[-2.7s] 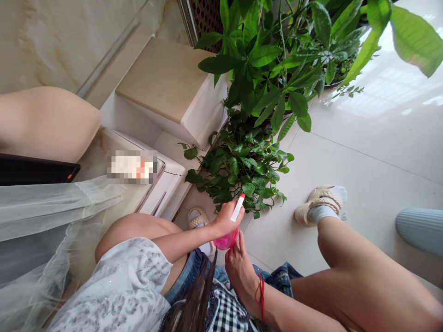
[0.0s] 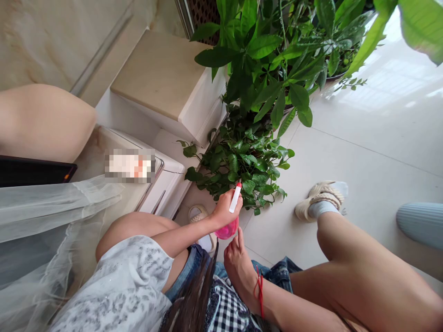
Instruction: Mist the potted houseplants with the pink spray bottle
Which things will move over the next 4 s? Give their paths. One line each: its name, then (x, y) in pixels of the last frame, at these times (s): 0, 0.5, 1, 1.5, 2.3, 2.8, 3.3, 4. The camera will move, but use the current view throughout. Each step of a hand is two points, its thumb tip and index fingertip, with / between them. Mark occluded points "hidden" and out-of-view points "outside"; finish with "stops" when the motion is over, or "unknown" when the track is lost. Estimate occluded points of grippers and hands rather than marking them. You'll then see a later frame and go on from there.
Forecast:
left hand: (241, 198)/(241, 200) (239, 196)/(239, 198) (236, 193)/(234, 193) (234, 194)/(234, 195) (238, 197)/(237, 200) (241, 199)/(241, 202) (244, 204)/(243, 205) (247, 211)/(246, 213)

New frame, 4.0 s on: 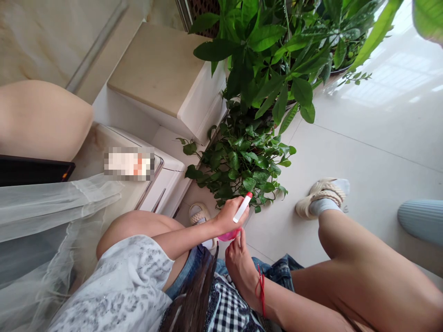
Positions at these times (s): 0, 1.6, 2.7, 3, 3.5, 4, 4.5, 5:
pink spray bottle: (232, 226) (230, 238) (231, 231) (233, 226) (234, 224) (234, 220) (233, 216) (233, 216)
left hand: (248, 209)/(247, 211) (242, 223)/(243, 221) (241, 209)/(238, 210) (240, 207)/(240, 204) (239, 203)/(239, 201) (241, 201)/(240, 201) (242, 198)/(241, 198) (243, 198)/(242, 198)
right hand: (230, 256)/(226, 243) (231, 262)/(225, 256) (236, 265)/(231, 261) (237, 264)/(232, 259) stops

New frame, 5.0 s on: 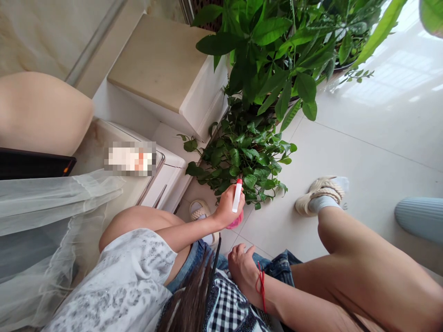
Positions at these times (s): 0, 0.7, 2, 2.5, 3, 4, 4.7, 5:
pink spray bottle: (235, 212) (234, 215) (233, 228) (232, 239) (229, 254) (237, 274) (252, 257) (260, 244)
left hand: (244, 194)/(244, 194) (235, 192)/(236, 192) (236, 206)/(235, 204) (240, 217)/(241, 214) (236, 229)/(235, 227) (252, 252)/(253, 250) (273, 237)/(271, 237) (280, 223)/(278, 223)
right hand: (238, 258)/(234, 252) (238, 258)/(234, 252) (237, 263)/(234, 256) (246, 276)/(250, 268) unknown

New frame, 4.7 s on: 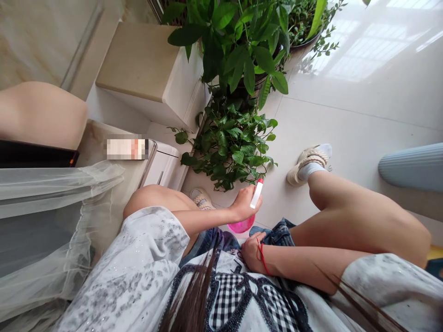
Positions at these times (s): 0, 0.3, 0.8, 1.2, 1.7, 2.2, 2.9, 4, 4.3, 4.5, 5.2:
pink spray bottle: (244, 216) (249, 204) (254, 190) (249, 184) (250, 186) (250, 181) (250, 185) (248, 162) (250, 154) (255, 146) (239, 134)
left hand: (260, 196)/(258, 196) (265, 183)/(263, 183) (267, 166)/(265, 169) (258, 161)/(258, 161) (263, 161)/(260, 160) (266, 171)/(255, 157) (256, 200)/(247, 179) (256, 183)/(246, 154) (261, 172)/(253, 151) (268, 161)/(255, 136) (250, 148)/(242, 125)

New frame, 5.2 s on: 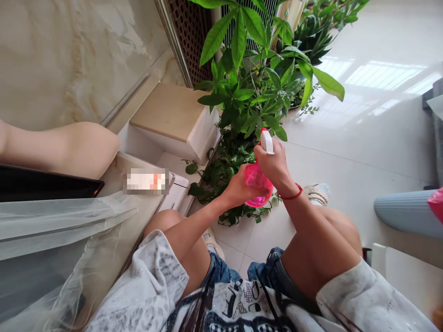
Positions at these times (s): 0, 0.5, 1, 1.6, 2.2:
pink spray bottle: (259, 179) (248, 164) (244, 153) (239, 153) (245, 160)
left hand: (270, 193)/(260, 170) (257, 177)/(248, 158) (253, 168)/(244, 149) (250, 165)/(239, 148) (255, 166)/(245, 156)
right hand: (257, 150)/(265, 150) (246, 138)/(252, 137) (240, 130)/(247, 127) (235, 129)/(237, 128) (238, 138)/(243, 134)

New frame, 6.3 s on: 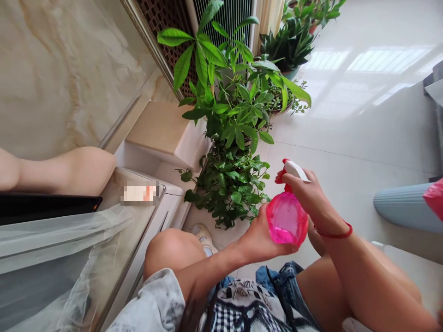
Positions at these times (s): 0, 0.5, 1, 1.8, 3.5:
pink spray bottle: (287, 211) (278, 197) (263, 191) (227, 183) (200, 169)
left hand: (308, 250)/(286, 206) (282, 232)/(264, 187) (272, 226)/(254, 181) (231, 209)/(225, 175) (194, 167)/(209, 166)
right hand: (280, 179)/(280, 172) (281, 167)/(278, 163) (263, 161)/(262, 162) (223, 165)/(225, 154) (194, 155)/(199, 148)

